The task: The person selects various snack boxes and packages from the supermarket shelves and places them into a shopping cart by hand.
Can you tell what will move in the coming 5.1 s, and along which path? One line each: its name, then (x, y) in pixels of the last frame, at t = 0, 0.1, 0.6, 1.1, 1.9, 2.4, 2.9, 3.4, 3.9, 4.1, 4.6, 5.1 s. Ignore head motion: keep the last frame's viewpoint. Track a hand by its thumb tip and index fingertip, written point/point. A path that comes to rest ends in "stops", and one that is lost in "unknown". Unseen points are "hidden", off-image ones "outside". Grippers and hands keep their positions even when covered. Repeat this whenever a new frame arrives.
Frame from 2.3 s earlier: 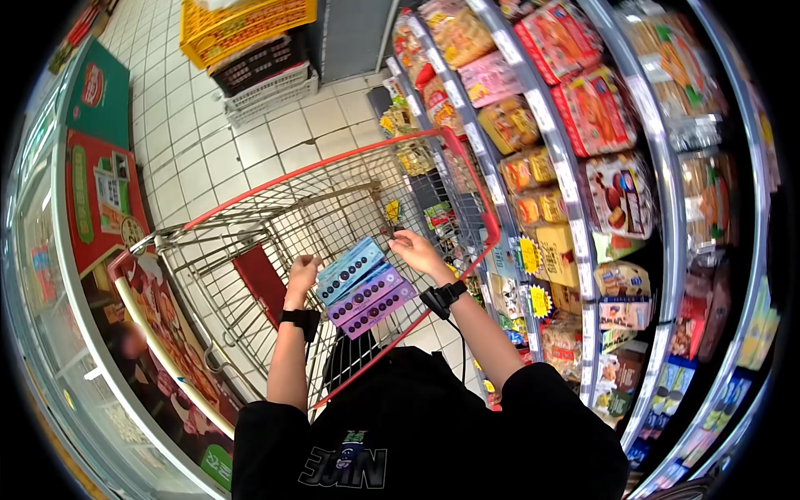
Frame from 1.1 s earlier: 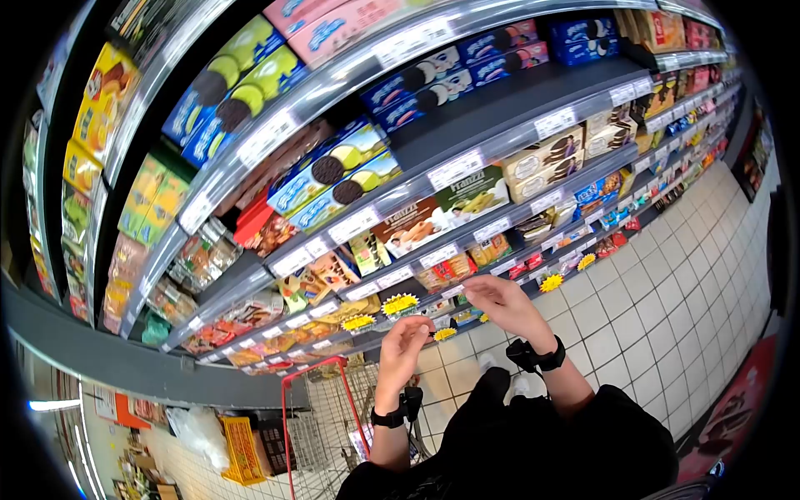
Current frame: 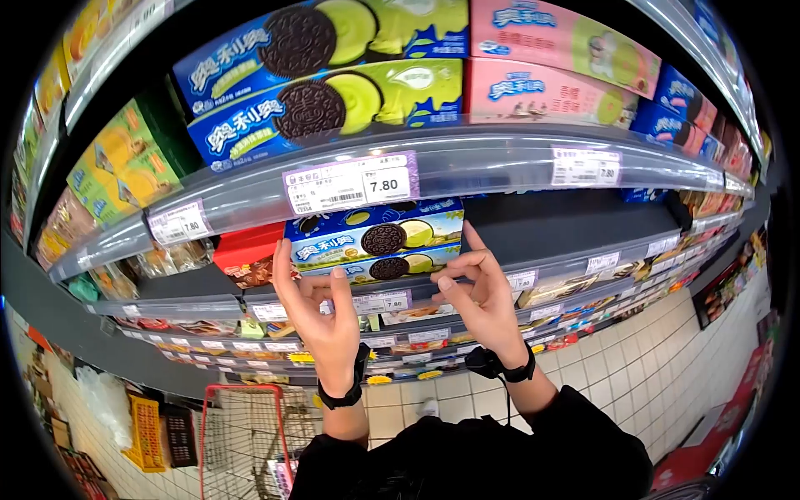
blue Oreo cookie box: (376, 232) (377, 233) (422, 247) (425, 372) outside outside outside (279, 489) (281, 491) (275, 489) stops
left hand: (335, 270)/(288, 245) (339, 268)/(292, 242) (405, 304)/(330, 271) (415, 465)/(335, 481) outside outside outside outside outside outside (233, 460)/(229, 452) (309, 414)/(306, 398)
right hand: (442, 281)/(449, 264) (435, 284)/(440, 263) (502, 290)/(505, 279) (521, 310)/(515, 326) outside/(224, 498) outside (237, 483)/(242, 475) (257, 480)/(261, 469) (254, 483)/(260, 472) (237, 481)/(246, 472) (219, 463)/(225, 456) (303, 421)/(299, 405)

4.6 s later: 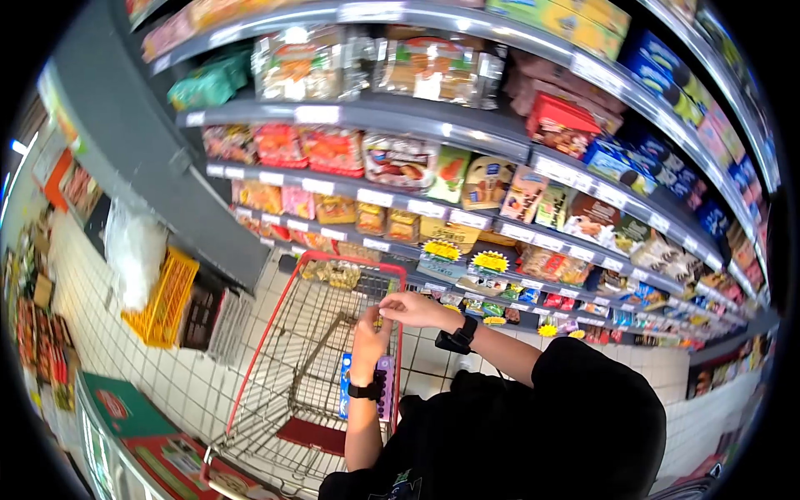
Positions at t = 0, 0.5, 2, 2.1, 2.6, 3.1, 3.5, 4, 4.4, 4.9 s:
blue Oreo cookie box: (620, 166) (620, 166) (642, 165) (643, 171) (585, 172) (349, 276) (252, 368) (272, 388) (329, 384) (340, 381)
left hand: (389, 314)/(380, 305) (590, 231)/(588, 219) (648, 183)/(640, 148) (648, 187)/(638, 151) (598, 198)/(580, 158) (279, 351)/(249, 304) (216, 434)/(188, 414) (252, 412)/(260, 411) (310, 397)/(317, 398) (325, 397)/(326, 400)
right hand: (382, 311)/(381, 306) (611, 222)/(602, 214) (685, 192)/(688, 185) (687, 196)/(692, 187) (652, 188)/(655, 172) (438, 229)/(428, 201) (238, 341)/(230, 323) (240, 370)/(245, 357) (303, 368)/(314, 362) (326, 367)/(327, 365)

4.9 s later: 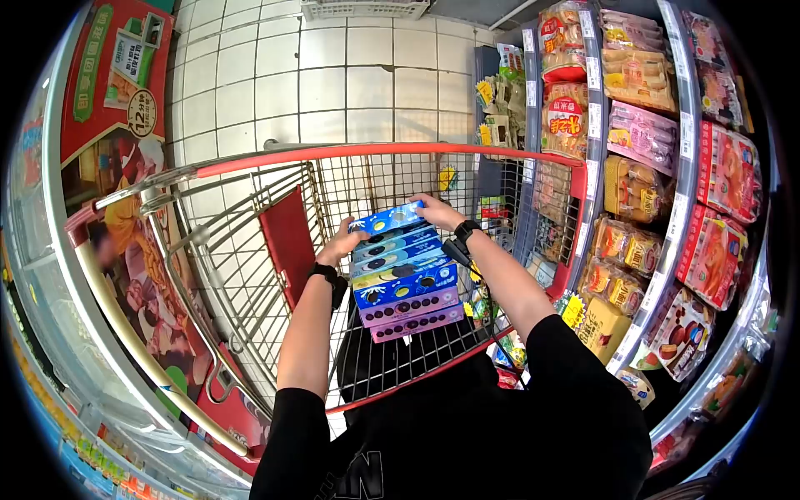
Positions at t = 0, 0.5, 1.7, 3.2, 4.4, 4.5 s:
blue Oreo cookie box: (388, 220) (387, 219) hidden hidden (389, 244) (389, 244)
red and brown snack box: (650, 448) (650, 448) (650, 448) (653, 454) (636, 485) (635, 486)
left hand: (369, 232)/(351, 217) (368, 237)/(356, 220) (590, 449)/(592, 436) (647, 469)/(669, 457) (642, 488)/(661, 482) (641, 489)/(660, 481)
right hand: (411, 206)/(408, 198) (415, 205)/(412, 199) (605, 423)/(607, 407) (643, 474)/(645, 466) stops

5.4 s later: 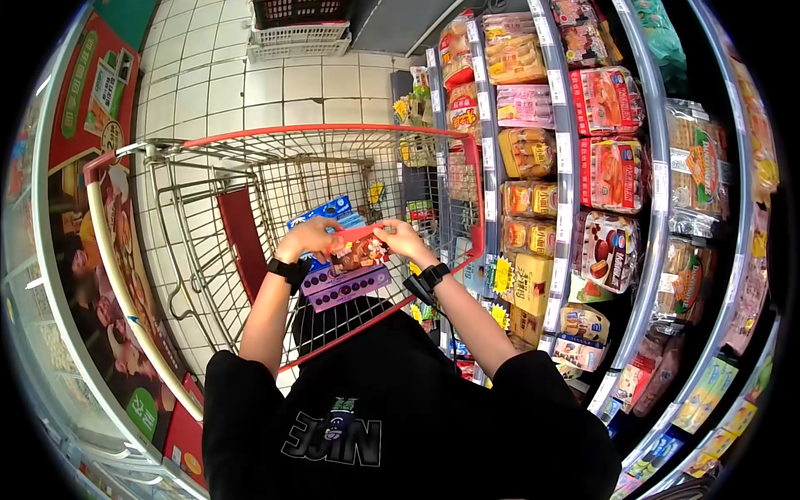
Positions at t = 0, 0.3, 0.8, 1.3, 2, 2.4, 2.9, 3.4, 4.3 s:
red and brown snack box: (359, 249) (360, 275) (366, 282) stops
red and cream snack box: (636, 375) (636, 375) (636, 375) (636, 375) (636, 375) (643, 374) (644, 379) (640, 399) (486, 347)
left hand: (340, 237)/(339, 229) (336, 269)/(336, 262) (351, 274)/(342, 273) (570, 350)/(571, 341) (650, 382)/(658, 381) (646, 375)/(661, 367) (643, 377)/(660, 371) (635, 399)/(655, 395) (459, 356)/(455, 339)
right hand: (372, 227)/(377, 224) (368, 252)/(374, 251) (410, 283)/(410, 275) (538, 346)/(535, 335) (630, 413)/(635, 413) (638, 395)/(641, 402) (638, 395)/(641, 404) (624, 414)/(631, 417) (500, 337)/(523, 315)

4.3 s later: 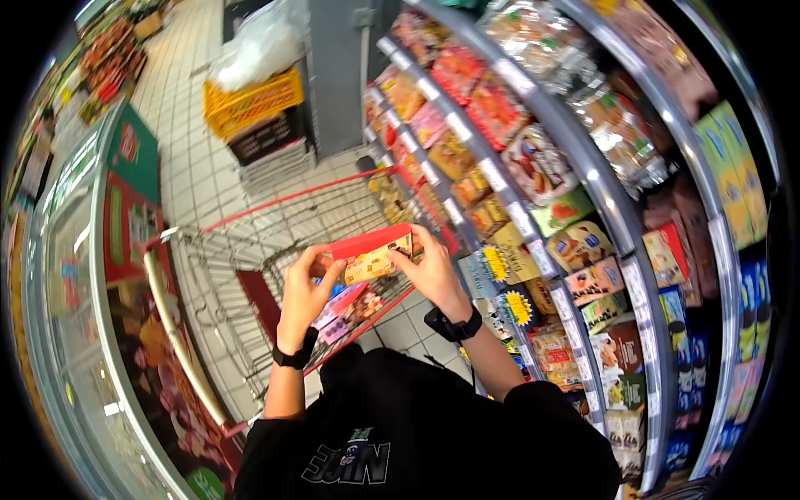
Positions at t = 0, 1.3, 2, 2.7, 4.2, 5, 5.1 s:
red and cream snack box: (372, 254) (343, 284) stops
red and cream snack box: (664, 256) (664, 256) (664, 256) (664, 256) (667, 231) (357, 159) (312, 182)
left hand: (342, 260)/(333, 248) (325, 286)/(312, 271) (338, 240)/(330, 230) (594, 250)/(595, 239) (673, 262)/(688, 219) (348, 190)/(273, 130) (302, 218)/(224, 170)
right hand: (394, 248)/(408, 225) (340, 273)/(349, 268) (380, 246)/(380, 247) (616, 260)/(614, 248) (681, 278)/(692, 270) (432, 164)/(448, 110) (360, 176)/(379, 119)

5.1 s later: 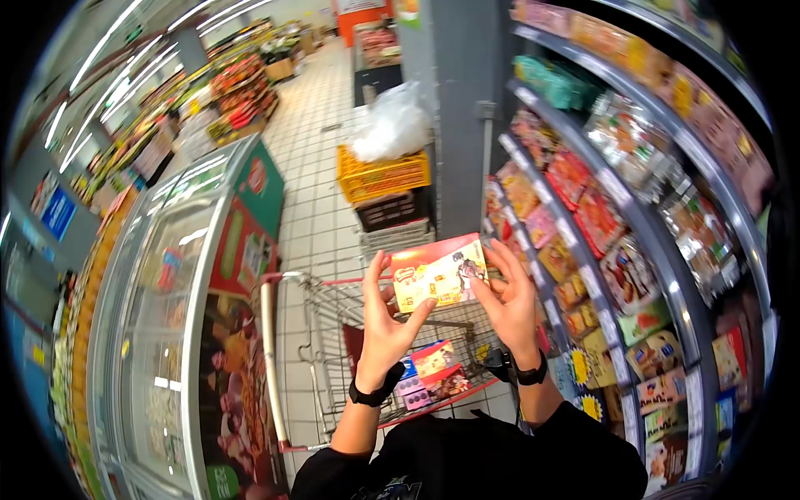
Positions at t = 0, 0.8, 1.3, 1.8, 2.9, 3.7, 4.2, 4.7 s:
red and cream snack box: (439, 272) (398, 335) (443, 377) (448, 378) hidden hidden hidden hidden
clear bag of waffles: (700, 240) (700, 240) (700, 240) (700, 240) (700, 240) (700, 240) (700, 240) (689, 225)
left hand: (431, 299)/(381, 252) (376, 340)/(367, 330) (429, 371)/(422, 363) (433, 387)/(427, 364) (618, 391)/(617, 388) (691, 326)/(695, 321) (671, 218)/(668, 190) (669, 209)/(664, 177)
right hand: (477, 278)/(495, 237) (387, 327)/(395, 312) (433, 364)/(443, 356) (445, 375)/(454, 371) (631, 374)/(628, 364) (702, 343)/(705, 327) (687, 264)/(710, 266) (698, 256)/(706, 270)

